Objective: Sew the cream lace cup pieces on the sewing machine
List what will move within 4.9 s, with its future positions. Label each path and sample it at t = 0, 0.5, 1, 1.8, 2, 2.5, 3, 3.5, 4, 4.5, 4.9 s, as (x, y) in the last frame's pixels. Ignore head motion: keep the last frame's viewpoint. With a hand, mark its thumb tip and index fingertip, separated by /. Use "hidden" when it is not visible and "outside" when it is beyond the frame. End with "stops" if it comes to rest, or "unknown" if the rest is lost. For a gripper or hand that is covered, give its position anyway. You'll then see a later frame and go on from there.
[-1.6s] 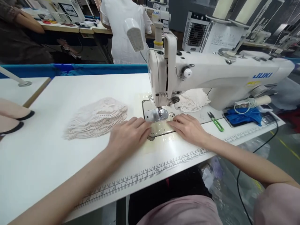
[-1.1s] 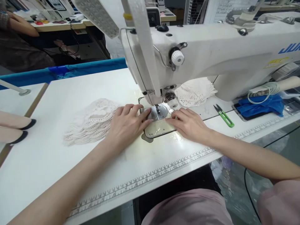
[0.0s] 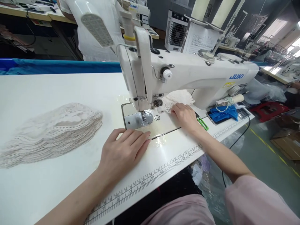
cream lace cup piece: (175, 101) (149, 162) (142, 161) (144, 152) (144, 152) (144, 152) (144, 153) (145, 156) (147, 153) (152, 140) (150, 134)
left hand: (147, 139)/(151, 134) (144, 139)/(142, 155) (148, 139)/(139, 151) (145, 138)/(143, 141) (145, 139)/(142, 142) (145, 139)/(144, 143) (147, 139)/(145, 141) (143, 142)/(152, 138) (144, 139)/(141, 135) (149, 141)/(150, 131) (150, 137)/(148, 127)
right hand: (175, 112)/(173, 114) (171, 150)/(173, 153) (147, 147)/(152, 144) (152, 139)/(148, 135) (152, 140)/(148, 136) (152, 141)/(149, 135) (152, 142)/(147, 139) (155, 147)/(157, 150) (148, 131)/(149, 134) (152, 123)/(152, 124) (151, 127)/(150, 123)

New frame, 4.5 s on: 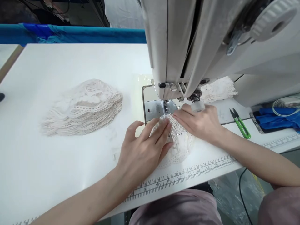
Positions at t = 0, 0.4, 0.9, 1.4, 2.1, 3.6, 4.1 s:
cream lace cup piece: (174, 140) (172, 132) (172, 129) (170, 125) (168, 119) (168, 117) (166, 112)
left hand: (170, 137)/(172, 125) (171, 133)/(171, 119) (171, 131)/(170, 117) (169, 128)/(171, 115) (157, 136)/(159, 137) (162, 130)/(169, 125) (160, 120)/(168, 115)
right hand: (176, 115)/(175, 115) (173, 119)/(173, 113) (173, 117)/(172, 110) (174, 115)/(172, 108) (183, 124)/(182, 129) (179, 122)/(175, 128) (179, 112)/(174, 118)

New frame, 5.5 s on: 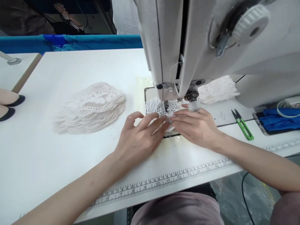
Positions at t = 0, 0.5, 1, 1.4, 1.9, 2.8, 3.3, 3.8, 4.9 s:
cream lace cup piece: (166, 112) (165, 108) (164, 105) (164, 104) (162, 103) (161, 100) (165, 125) (168, 128) (171, 124)
left hand: (162, 129)/(171, 125) (162, 125)/(171, 119) (163, 127)/(172, 120) (162, 125)/(169, 120) (164, 122)/(169, 116) (161, 121)/(164, 111) (160, 122)/(166, 118) (164, 127)/(169, 118) (170, 131)/(173, 119)
right hand: (177, 121)/(173, 125) (177, 118)/(172, 122) (173, 120)/(172, 116) (174, 120)/(173, 114) (173, 118)/(173, 113) (173, 118)/(173, 113) (179, 121)/(168, 121) (181, 118)/(170, 115) (175, 119)/(176, 116)

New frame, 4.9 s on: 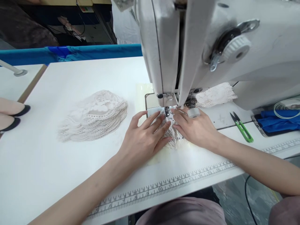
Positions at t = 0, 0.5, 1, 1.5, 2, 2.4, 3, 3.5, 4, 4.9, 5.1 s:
cream lace cup piece: (172, 128) (171, 122) (172, 125) (171, 123) (168, 122) (169, 118) (166, 112) (165, 110) (161, 107) (149, 138) (155, 147)
left hand: (171, 135)/(174, 123) (166, 137)/(170, 134) (164, 137)/(170, 129) (165, 133)/(171, 125) (164, 129)/(169, 121) (168, 138)/(172, 127) (169, 136)/(170, 125) (167, 133)/(169, 123) (168, 129)/(170, 117) (155, 129)/(151, 117) (160, 131)/(156, 133)
right hand: (176, 123)/(176, 120) (170, 153)/(173, 130) (179, 131)/(174, 134) (182, 128)/(174, 131) (179, 125)/(172, 128) (178, 128)/(171, 127) (180, 125)/(172, 125) (182, 123)/(171, 122) (181, 119)/(172, 118) (184, 118)/(176, 117) (171, 133)/(168, 122)

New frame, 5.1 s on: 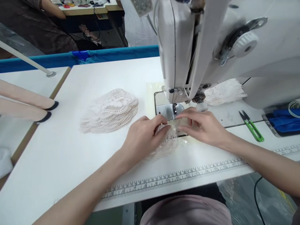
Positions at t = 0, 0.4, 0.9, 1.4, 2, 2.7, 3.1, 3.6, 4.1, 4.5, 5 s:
cream lace cup piece: (163, 140) (165, 134) (164, 137) (168, 138) (168, 134) (170, 133) (169, 134) (169, 135) (170, 136) (171, 142) (171, 144)
left hand: (167, 125)/(163, 127) (166, 112)/(164, 121) (176, 127)/(169, 127) (174, 129)/(164, 138) (173, 128)/(173, 127) (167, 129)/(173, 129) (167, 130)/(172, 128) (172, 131)/(174, 129) (170, 131)/(174, 133) (164, 134)/(172, 135) (177, 138)/(179, 140)
right hand: (178, 127)/(175, 118) (175, 132)/(178, 131) (181, 129)/(177, 125) (178, 132)/(172, 126) (180, 129)/(179, 127) (180, 128)/(177, 122) (179, 129)/(177, 121) (181, 130)/(179, 129) (181, 130)/(178, 131) (186, 134)/(184, 137) (186, 136)/(184, 138)

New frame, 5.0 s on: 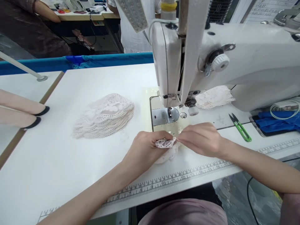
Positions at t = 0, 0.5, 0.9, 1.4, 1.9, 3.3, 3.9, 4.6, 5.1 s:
cream lace cup piece: (166, 147) (164, 131) (164, 126) (164, 123) (165, 122) (164, 118) (163, 117) (162, 114) (159, 113)
left hand: (172, 141)/(174, 143) (169, 133)/(175, 128) (173, 135)/(177, 126) (171, 132)/(175, 123) (172, 131)/(176, 123) (164, 118)/(170, 119) (171, 131)/(172, 128) (168, 129)/(175, 126) (169, 132)/(175, 126)
right hand: (180, 139)/(178, 141) (175, 121)/(175, 124) (179, 119)/(173, 118) (183, 122)/(177, 120) (183, 121)/(177, 120) (176, 116)/(175, 117) (178, 123)/(176, 126) (180, 119)/(176, 124) (179, 123)/(175, 124)

